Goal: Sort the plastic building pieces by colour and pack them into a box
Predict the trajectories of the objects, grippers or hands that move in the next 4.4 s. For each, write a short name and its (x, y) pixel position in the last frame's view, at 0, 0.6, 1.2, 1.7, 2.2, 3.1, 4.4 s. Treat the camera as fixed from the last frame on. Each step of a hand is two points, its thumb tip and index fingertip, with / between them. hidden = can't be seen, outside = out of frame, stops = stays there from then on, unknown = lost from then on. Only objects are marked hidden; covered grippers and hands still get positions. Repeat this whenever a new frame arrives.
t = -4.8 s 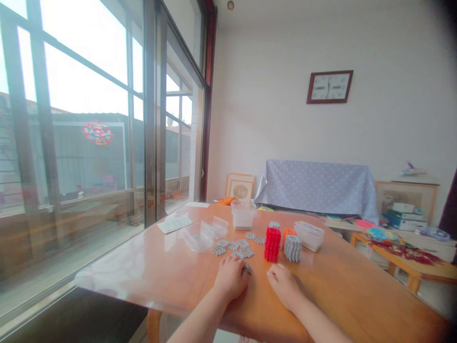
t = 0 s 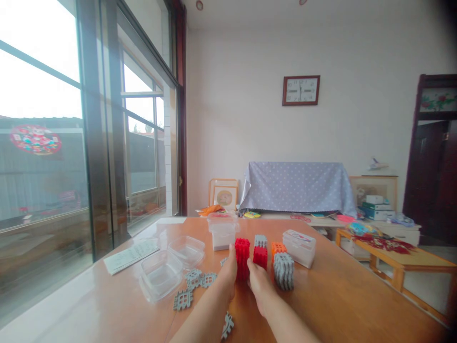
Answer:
tall stack of red building pieces: (242, 259) (237, 251) stops
grey lattice building piece: (224, 261) (224, 261) (224, 261) (224, 261) (229, 259) (239, 274) (246, 303)
left hand: (233, 245)/(246, 253) (229, 239)/(240, 244) (225, 256)/(227, 255) (227, 262)/(227, 265) (223, 263)/(223, 261) (234, 270)/(237, 274) (229, 280)/(231, 277)
right hand: (248, 258)/(241, 262) (243, 249)/(238, 254) (240, 267)/(237, 275) (236, 284)/(232, 293) (236, 284)/(231, 293) (248, 269)/(245, 262) (252, 295)/(251, 293)

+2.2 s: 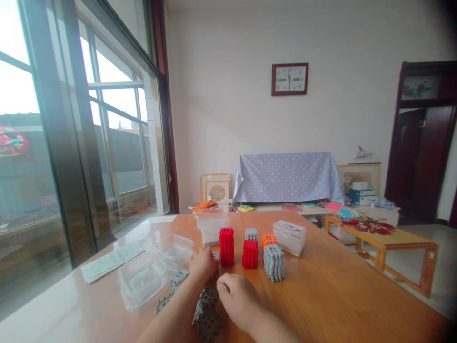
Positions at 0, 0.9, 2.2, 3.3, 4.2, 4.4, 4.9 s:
grey lattice building piece: (216, 257) (222, 275) (230, 305) (229, 309) stops
grey lattice building piece: (208, 297) (208, 297) hidden (207, 297) (216, 279) (217, 284) (232, 293)
left hand: (212, 260)/(212, 259) (220, 269)/(223, 273) (216, 280)/(219, 275) (212, 300)/(210, 292) (215, 271)/(216, 278) (218, 273)/(218, 281) (214, 271)/(214, 279)
right hand: (222, 284)/(218, 293) (234, 267)/(233, 259) (241, 292)/(240, 290) (244, 276)/(244, 282) (231, 286)/(229, 258) (231, 291)/(225, 267) (244, 299)/(237, 273)

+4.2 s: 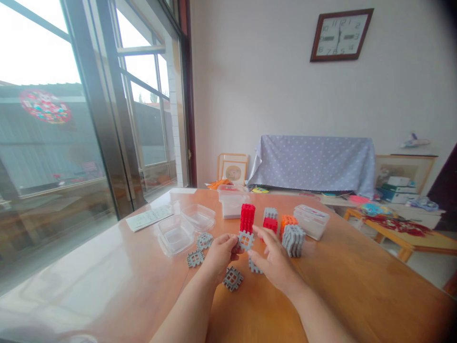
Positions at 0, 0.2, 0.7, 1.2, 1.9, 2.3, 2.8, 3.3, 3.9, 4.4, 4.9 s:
grey lattice building piece: (246, 241) (247, 245) (257, 255) (258, 261) stops
grey lattice building piece: (233, 278) (233, 278) (233, 278) (233, 278) (233, 278) (230, 269) (254, 244) (253, 246) (254, 247) (257, 260) (257, 259)
left hand: (240, 237)/(239, 242) (243, 238)/(241, 245) (238, 236)/(237, 243) (237, 236)/(236, 242) (234, 234)/(233, 239) (236, 235)/(235, 241) (246, 240)/(247, 244) (250, 246)/(245, 239) (250, 245)/(246, 250) (236, 236)/(235, 241) (242, 243)/(239, 247)
right hand: (254, 251)/(253, 228) (253, 255)/(248, 234) (263, 263)/(257, 242) (265, 272)/(259, 261) (245, 271)/(244, 261) (238, 274)/(239, 279) (263, 236)/(256, 240) (259, 240)/(258, 237) (253, 256)/(252, 235) (267, 274)/(251, 250) (260, 272)/(252, 255)

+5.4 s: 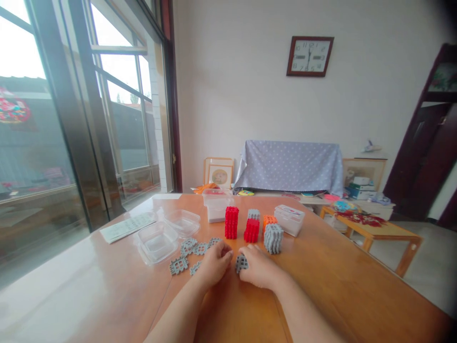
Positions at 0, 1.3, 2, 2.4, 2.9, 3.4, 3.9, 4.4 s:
grey lattice building piece: (242, 266) (276, 262) stops
grey lattice building piece: (242, 263) (277, 260) stops
grey lattice building piece: (242, 260) (275, 257) stops
grey lattice building piece: (201, 249) (201, 249) (201, 249) (201, 249) (208, 250) (217, 252) (216, 256) (227, 249)
left hand: (232, 253)/(232, 255) (272, 261)/(268, 254) (279, 261)/(276, 257) (260, 252)/(258, 250) (212, 251)/(204, 249) (238, 269)/(229, 264) (222, 260)/(214, 257) (232, 250)/(228, 256)
right hand: (245, 273)/(241, 260) (288, 269)/(291, 266) (292, 262)/(292, 268) (294, 261)/(294, 269) (286, 265)/(288, 273) stops

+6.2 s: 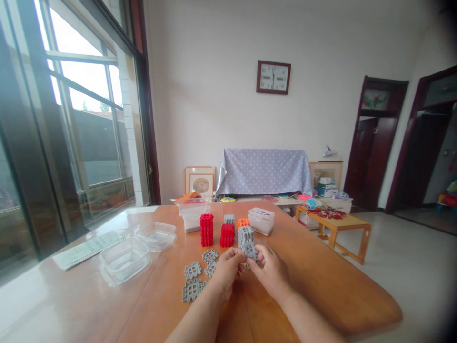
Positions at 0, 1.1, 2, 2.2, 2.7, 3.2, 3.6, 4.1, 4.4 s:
grey lattice building piece: (211, 270) (211, 270) (211, 270) (216, 266) (219, 251) (240, 254) (243, 255) (249, 253) (249, 254)
left hand: (246, 257)/(243, 256) (245, 256)/(244, 253) (221, 247)/(220, 244) (218, 268)/(216, 260) (216, 249)/(218, 250) (238, 255)/(232, 249) (239, 256)/(232, 252) (210, 251)/(209, 248) (212, 258)/(210, 253)
right hand: (251, 260)/(256, 251) (255, 262)/(260, 263) (257, 257)/(260, 266) (256, 257)/(259, 266) (256, 256)/(259, 266) (247, 263)/(249, 260) (246, 265)/(252, 256) (249, 259)/(259, 260) (251, 259)/(258, 258)

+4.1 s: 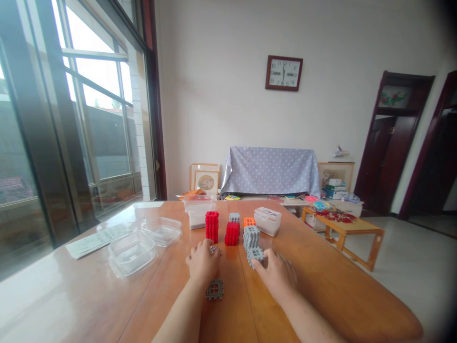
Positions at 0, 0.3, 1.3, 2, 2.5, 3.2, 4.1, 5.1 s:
grey lattice building piece: (197, 267) (197, 267) (197, 267) (197, 267) (197, 267) (197, 267) (204, 261) (229, 267)
grey lattice building piece: (214, 250) (216, 251) (232, 241) (246, 255) (245, 254) (255, 254) stops
left hand: (216, 249)/(214, 246) (217, 256)/(215, 250) (232, 246)/(227, 239) (243, 254)/(240, 253) (242, 255)/(238, 255) (228, 242)/(224, 241) (208, 235)/(207, 237) (230, 251)/(232, 248)
right hand: (255, 260)/(265, 261) (257, 260)/(264, 259) (259, 260)/(258, 255) (250, 265)/(248, 254) (253, 264)/(253, 259) (262, 258)/(265, 258) (264, 261)/(261, 259) (238, 259)/(240, 274)

